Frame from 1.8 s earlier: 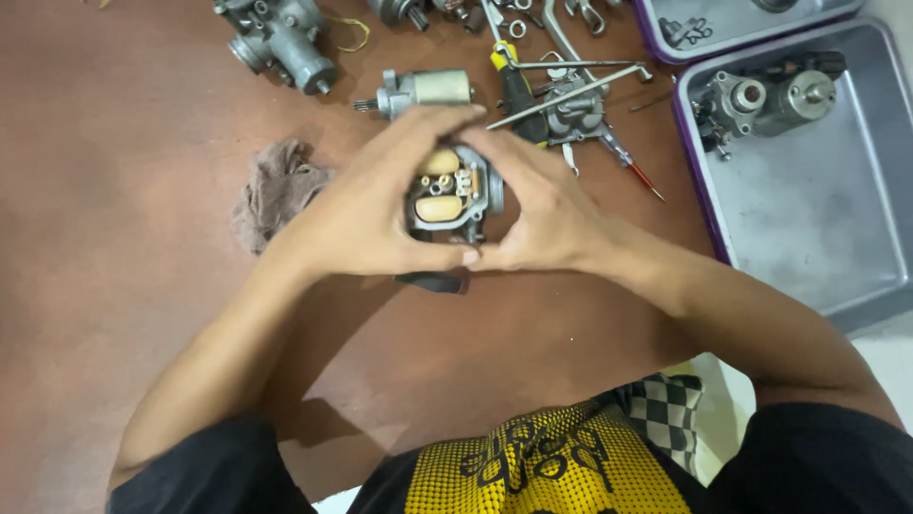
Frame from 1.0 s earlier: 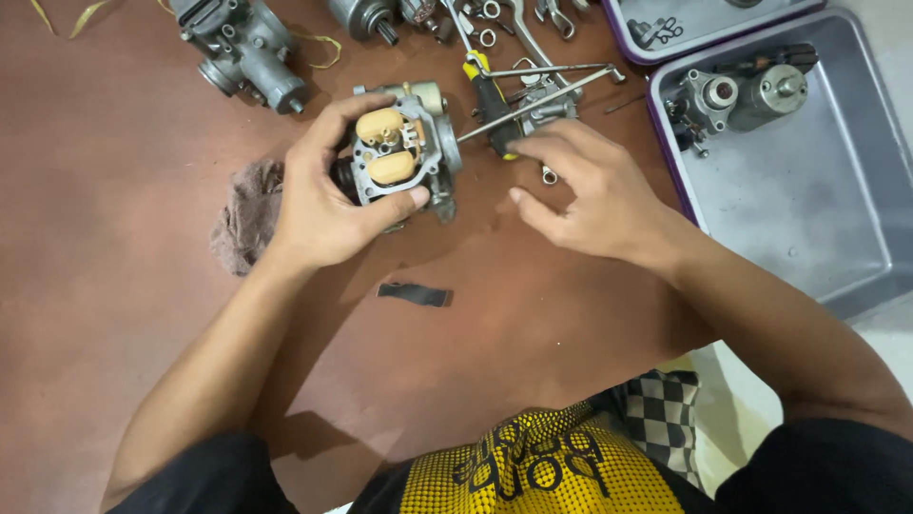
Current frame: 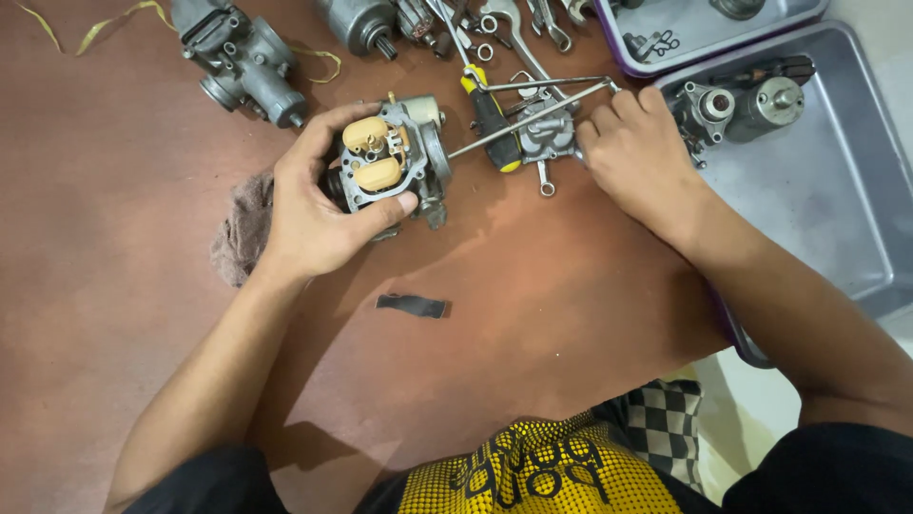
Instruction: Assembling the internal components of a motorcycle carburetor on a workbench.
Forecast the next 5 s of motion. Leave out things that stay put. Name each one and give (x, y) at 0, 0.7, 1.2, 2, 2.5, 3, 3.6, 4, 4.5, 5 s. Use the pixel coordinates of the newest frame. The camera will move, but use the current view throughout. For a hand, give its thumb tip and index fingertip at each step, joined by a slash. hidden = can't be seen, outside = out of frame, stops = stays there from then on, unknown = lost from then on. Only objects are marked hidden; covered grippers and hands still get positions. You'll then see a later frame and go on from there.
carburetor body with yellow floats: (388, 158) (377, 158) (323, 142) (300, 117) (338, 140) (417, 199) (451, 230) stops
gray metal float bowl cover: (546, 130) (548, 150) (539, 160) (527, 139) stops
small dark open-end wrench: hidden (513, 108) (513, 108) (513, 108) (503, 109) (539, 108) (598, 106) (522, 230) (513, 240) (506, 238)
L-shaped metal socket wrench: (549, 81) (549, 81) (549, 81) (549, 81) (491, 79) (490, 60) (519, 71) stops
long screwdriver with red and black handle: (462, 151) (462, 151) (462, 151) (462, 151) (462, 151) (448, 159) (417, 171) stops
left hand: (405, 206)/(373, 110) (395, 200)/(361, 107) (333, 178)/(287, 85) (314, 148)/(263, 63) (369, 185)/(311, 84) (430, 242)/(407, 151) (457, 271)/(445, 188) (458, 269)/(445, 192) stops
right hand: (595, 131)/(598, 131) (587, 180)/(583, 175) (590, 199)/(572, 183) (574, 108)/(568, 96) (527, 101)/(522, 91) (541, 94)/(536, 81) (588, 119)/(582, 103) (561, 233)/(540, 224) (536, 239)/(519, 238) (530, 241)/(515, 237)

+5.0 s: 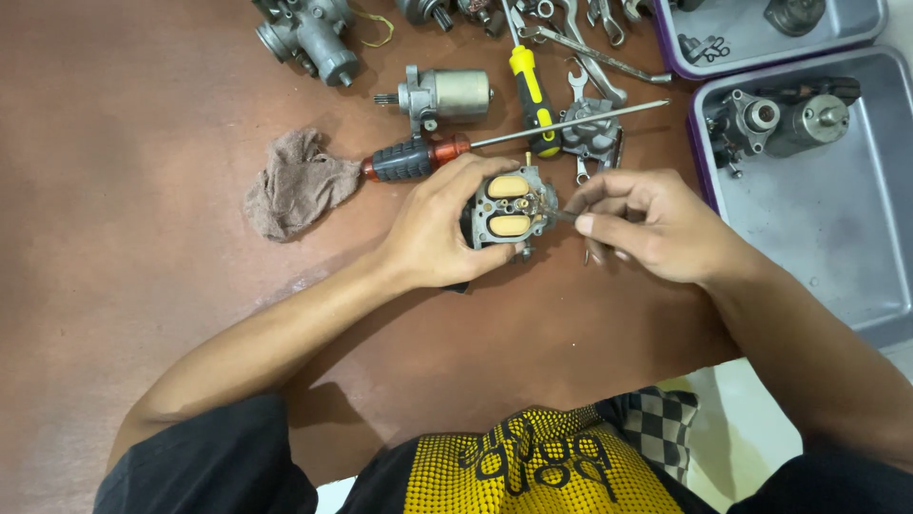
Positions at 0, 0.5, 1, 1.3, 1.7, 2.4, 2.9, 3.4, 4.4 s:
small dark open-end wrench: (569, 217) (560, 165) (445, 141) (493, 182) (555, 237) (639, 161) (601, 192) hidden hidden
right hand: (586, 225)/(570, 220) (564, 155)/(550, 149) (455, 158)/(431, 108) (447, 241)/(423, 224) (567, 282)/(568, 283) (626, 164)/(622, 162) (565, 186)/(553, 170) (525, 188)/(538, 185) (548, 189)/(543, 170)

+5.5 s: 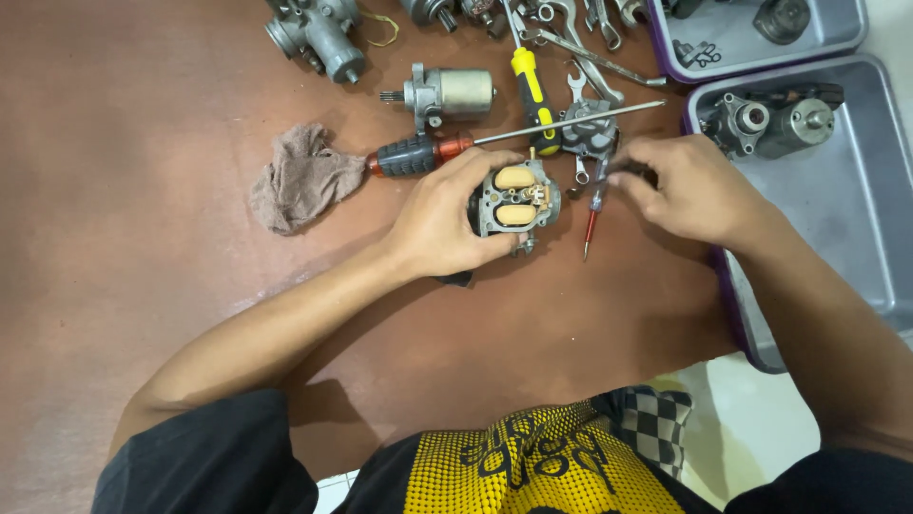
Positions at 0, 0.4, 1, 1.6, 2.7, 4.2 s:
small dark open-end wrench: (632, 168) (632, 170) (569, 161) (568, 160) (557, 175) (551, 181)
small red tester screwdriver: (595, 208) (586, 209) (580, 234) stops
right hand: (624, 181)/(619, 172) (631, 186)/(618, 167) (561, 178)/(552, 168) (554, 184)/(548, 169) (558, 183)/(580, 168) (556, 181)/(582, 169)

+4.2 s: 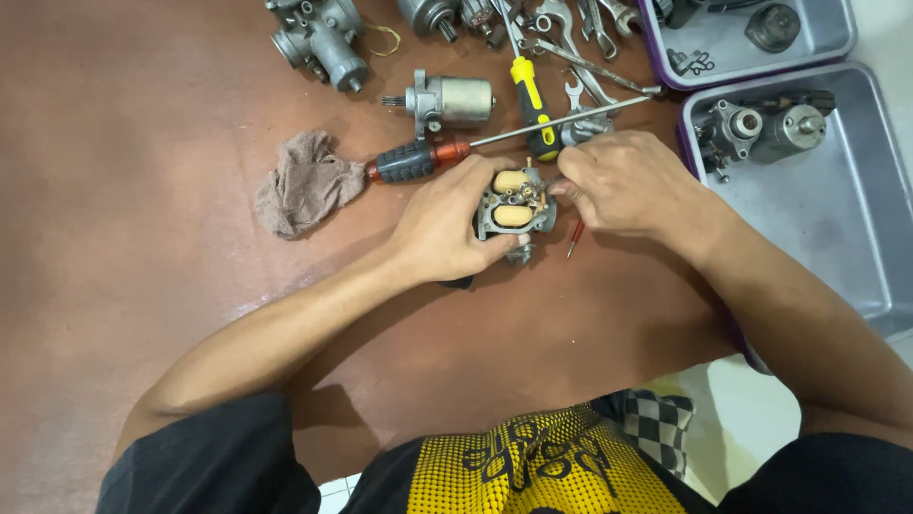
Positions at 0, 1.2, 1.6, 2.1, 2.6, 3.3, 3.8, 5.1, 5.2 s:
small dark open-end wrench: (551, 186) (549, 192) (546, 192) (548, 197) (552, 196) (584, 200) stops
right hand: (555, 185)/(581, 173) (561, 186)/(586, 185) (559, 188)/(584, 189) (560, 194)/(583, 190) (568, 190)/(593, 193) (590, 206)/(596, 193) (552, 250)/(531, 206) (600, 145)/(604, 119) (604, 141)/(610, 118)

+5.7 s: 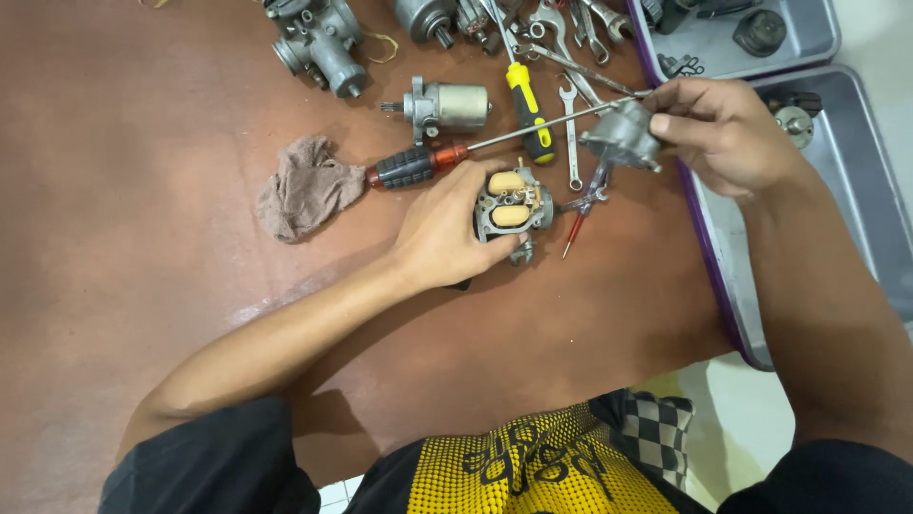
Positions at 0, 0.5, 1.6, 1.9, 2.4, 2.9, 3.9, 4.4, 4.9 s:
carburetor body with yellow floats: (512, 203) (510, 204) (502, 223) (503, 224) (500, 223) (500, 222) (500, 213) stops
gray metal float bowl cover: (623, 136) (615, 133) (517, 192) (514, 194) (527, 193) (520, 201) (533, 190) (523, 201) (536, 190)
left hand: (512, 240)/(500, 168) (511, 242)/(500, 169) (512, 256)/(484, 146) (515, 256)/(484, 143) stops
right hand: (659, 126)/(641, 110) (653, 130)/(621, 103) (550, 194)/(551, 170) (544, 197)/(546, 175) (551, 186)/(557, 174) (547, 197)/(549, 181) (538, 219)/(549, 169) (553, 220)/(533, 193) (566, 213)/(559, 167)

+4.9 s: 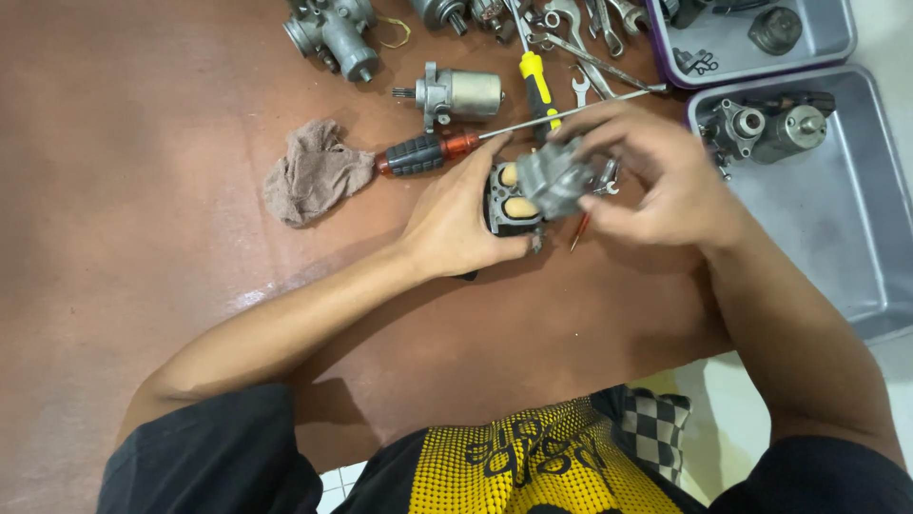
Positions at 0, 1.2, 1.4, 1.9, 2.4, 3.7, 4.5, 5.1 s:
gray metal float bowl cover: (553, 178) (542, 184) (546, 183) (542, 185) (530, 189) (543, 173) (527, 191) (526, 192)
right hand: (583, 203)/(578, 156) (544, 209)/(552, 171) (547, 189)/(559, 148) (558, 175)/(554, 148) (533, 222)/(538, 170) (544, 205)/(553, 165) (530, 218)/(535, 179) (535, 220)/(541, 177)

